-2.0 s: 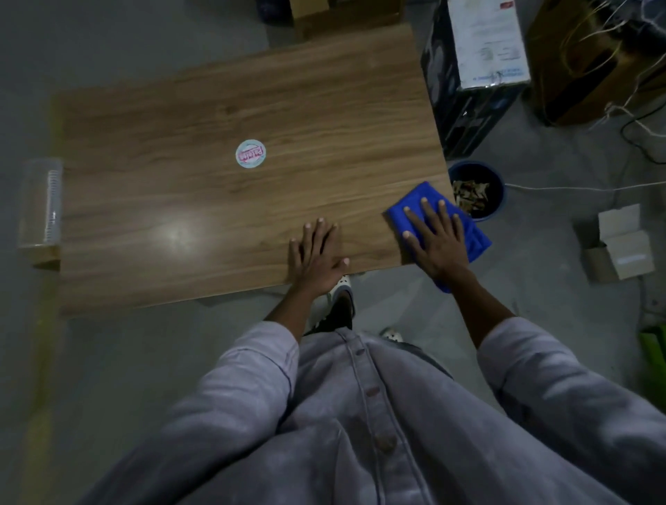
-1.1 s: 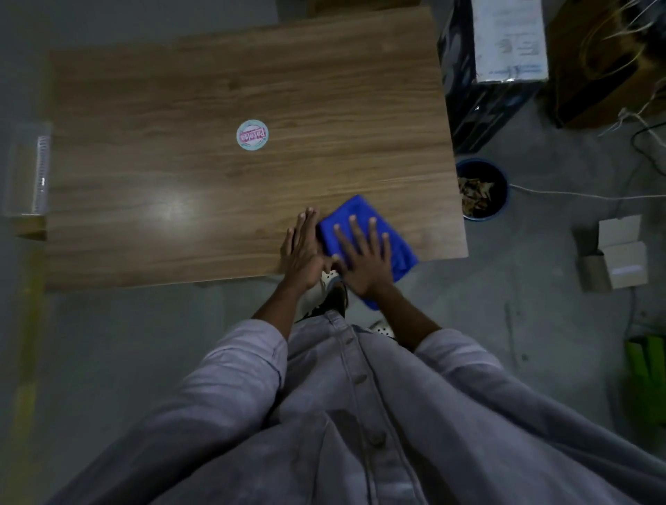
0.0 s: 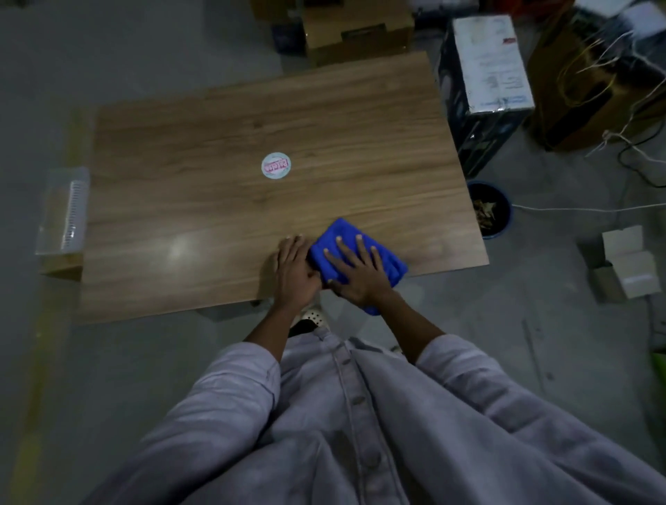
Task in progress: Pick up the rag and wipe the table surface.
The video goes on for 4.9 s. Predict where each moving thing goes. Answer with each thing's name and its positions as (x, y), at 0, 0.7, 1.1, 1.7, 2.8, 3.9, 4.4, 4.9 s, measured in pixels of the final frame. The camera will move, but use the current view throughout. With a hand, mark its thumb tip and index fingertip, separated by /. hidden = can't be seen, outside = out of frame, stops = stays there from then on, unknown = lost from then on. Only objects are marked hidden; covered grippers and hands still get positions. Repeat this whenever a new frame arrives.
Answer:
blue rag: (357, 261) (383, 253) (345, 267) (344, 268) (375, 257) (363, 237) (359, 232) (359, 239)
left hand: (314, 275)/(308, 246) (301, 270)/(305, 233) (312, 281)/(327, 236) (316, 279)/(324, 239) (349, 279)/(370, 246) (331, 228)/(330, 203) (321, 240)/(336, 230) (326, 225)/(326, 222)
right hand: (328, 280)/(330, 250) (357, 260)/(364, 233) (315, 284)/(314, 267) (319, 276)/(316, 260) (377, 302)/(382, 266) (377, 276)/(386, 258) (349, 269)/(384, 214) (361, 249)/(379, 251)

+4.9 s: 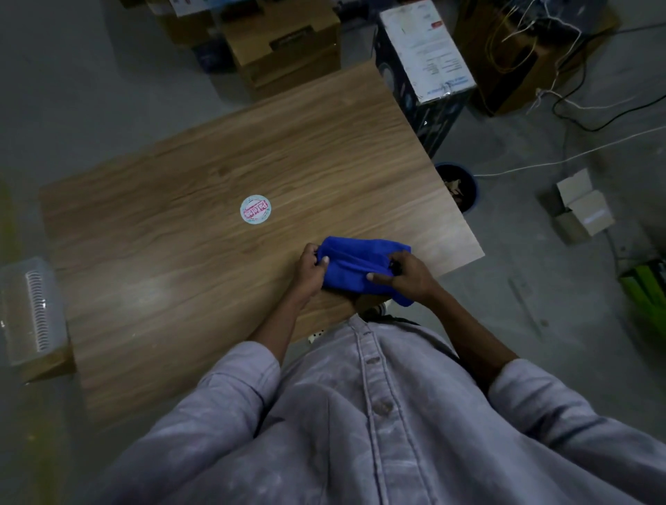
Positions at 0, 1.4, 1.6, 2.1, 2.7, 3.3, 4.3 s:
blue rag: (363, 267) (429, 245) (376, 259) (423, 214) (399, 195) (397, 156) (358, 110)
left hand: (325, 259)/(325, 256) (314, 279)/(307, 250) (307, 275)/(299, 260) (309, 279)/(303, 266) (310, 251)/(298, 244) (304, 171)/(296, 172) (293, 138)/(267, 134)
right hand: (370, 277)/(387, 274) (398, 259)/(418, 232) (353, 276)/(361, 247) (401, 219)/(414, 200) (372, 201)/(390, 180) (377, 157)/(391, 137) (347, 117)/(342, 97)

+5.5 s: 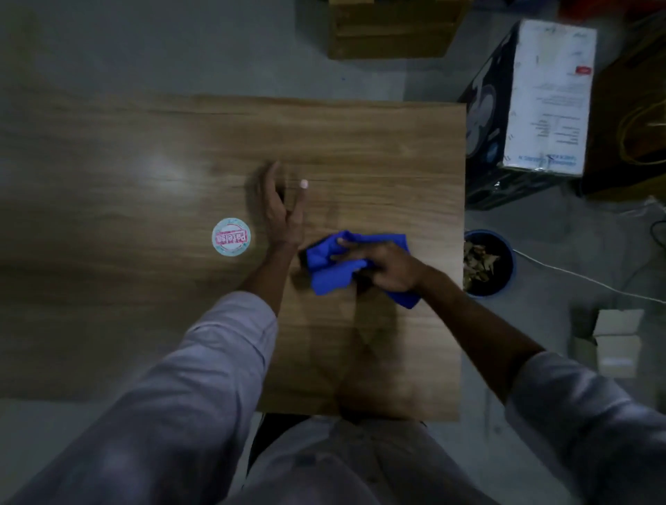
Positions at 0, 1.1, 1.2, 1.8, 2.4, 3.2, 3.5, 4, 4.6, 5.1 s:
blue rag: (361, 264) (389, 279) (332, 323) (386, 391) (323, 472) (291, 488) (301, 488) (302, 487) outside (294, 468)
left hand: (303, 180)/(282, 171) (287, 361)/(276, 326) (280, 377)/(267, 340) (268, 457)/(267, 427) (251, 454)/(252, 431) (271, 460)/(278, 431) (280, 484)/(291, 442) outside/(306, 468) outside/(303, 487) (267, 437)/(274, 411)
right hand: (360, 268)/(342, 251) (357, 301)/(361, 268) (315, 357)/(306, 321) (364, 409)/(365, 373) (337, 469)/(334, 433) (323, 491)/(316, 448) (322, 475)/(319, 436) (329, 478)/(315, 431) outside (331, 504)/(333, 489)

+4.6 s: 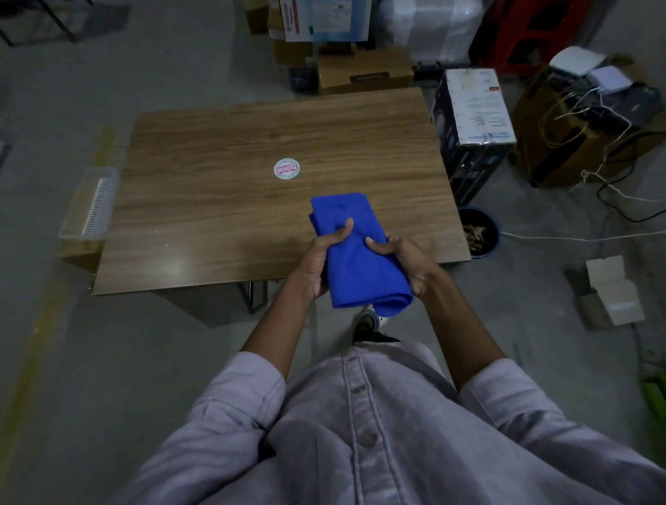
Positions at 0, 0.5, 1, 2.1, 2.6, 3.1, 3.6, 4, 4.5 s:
blue rag: (357, 253) (358, 236) (378, 190) (345, 226) (389, 233) (331, 213) (327, 159) (374, 130) (375, 122)
left hand: (355, 228)/(366, 233) (337, 216)/(338, 214) (341, 203)/(336, 197) (312, 249)/(276, 230) (304, 223)/(303, 214) (305, 185)/(295, 179) (306, 150)/(291, 148) (315, 156)/(296, 143) (315, 158)/(298, 155)
right hand: (364, 243)/(352, 243) (387, 234)/(386, 240) (399, 204)/(402, 190) (329, 224)/(331, 206) (377, 225)/(384, 211) (310, 219)/(307, 195) (312, 158)/(314, 140) (358, 122)/(369, 111) (358, 119)/(367, 105)

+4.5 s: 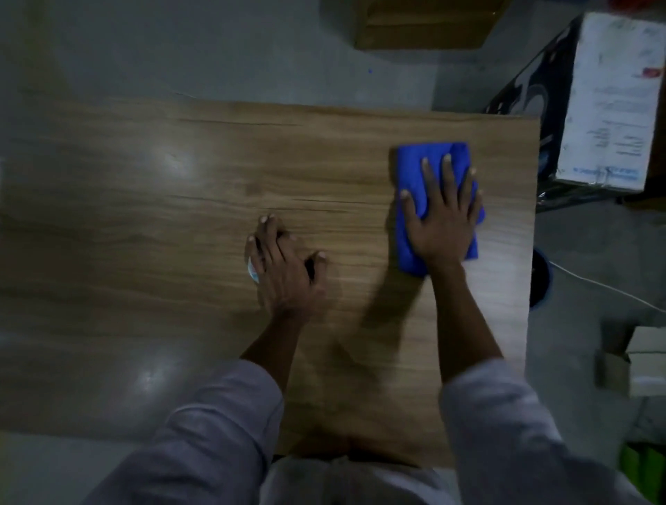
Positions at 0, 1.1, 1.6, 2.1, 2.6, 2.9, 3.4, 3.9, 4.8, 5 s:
blue rag: (437, 206) (389, 282) (397, 219) (459, 215) (382, 401) (427, 306) (380, 492) (336, 484) (354, 428) (381, 400)
left hand: (319, 254)/(291, 240) (312, 261)/(285, 233) (310, 260)/(288, 235) (307, 262)/(288, 235) (314, 357)/(300, 320) (312, 436)/(297, 395) (304, 488)/(294, 437) outside/(286, 464) (262, 423)/(252, 392) (257, 424)/(248, 390)
right hand: (407, 194)/(430, 162) (378, 274)/(366, 260) (366, 238)/(366, 206) (428, 212)/(435, 187) (371, 396)/(356, 375) (392, 317)/(392, 290) (379, 495)/(368, 455) (313, 496)/(307, 468) (326, 428)/(336, 385) (357, 389)/(375, 352)

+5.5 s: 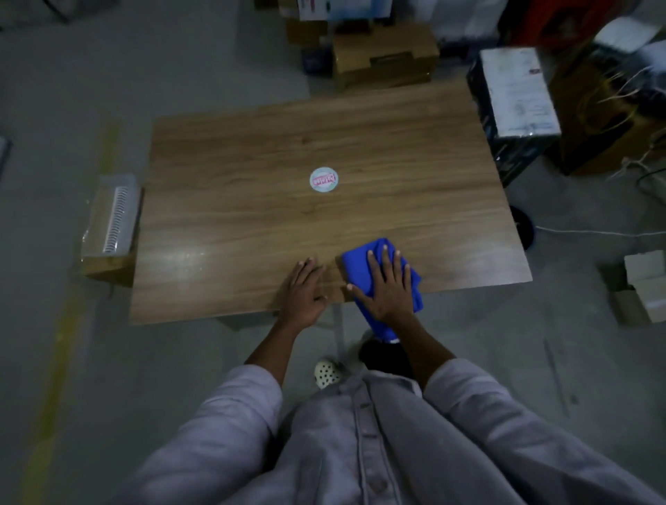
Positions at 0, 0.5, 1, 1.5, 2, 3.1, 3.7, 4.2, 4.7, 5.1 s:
blue rag: (381, 285) (390, 285) (383, 284) (394, 272) (372, 286) (392, 272) (412, 266) (398, 264) (394, 267) (381, 270)
left hand: (322, 299)/(321, 267) (320, 307)/(319, 274) (322, 304)/(321, 270) (323, 303)/(321, 270) (324, 301)/(318, 271) (326, 298)/(319, 268) (324, 299)/(318, 266) (328, 298)/(319, 266) (335, 278)/(321, 256) (330, 249)/(322, 231)
right hand: (352, 286)/(373, 255) (361, 285)/(382, 258) (355, 278)/(378, 253) (375, 273)/(385, 244) (355, 295)/(352, 264) (376, 276)/(379, 248) (398, 261)/(412, 239) (380, 263)/(389, 239) (378, 269)/(382, 242) (364, 273)/(366, 244)

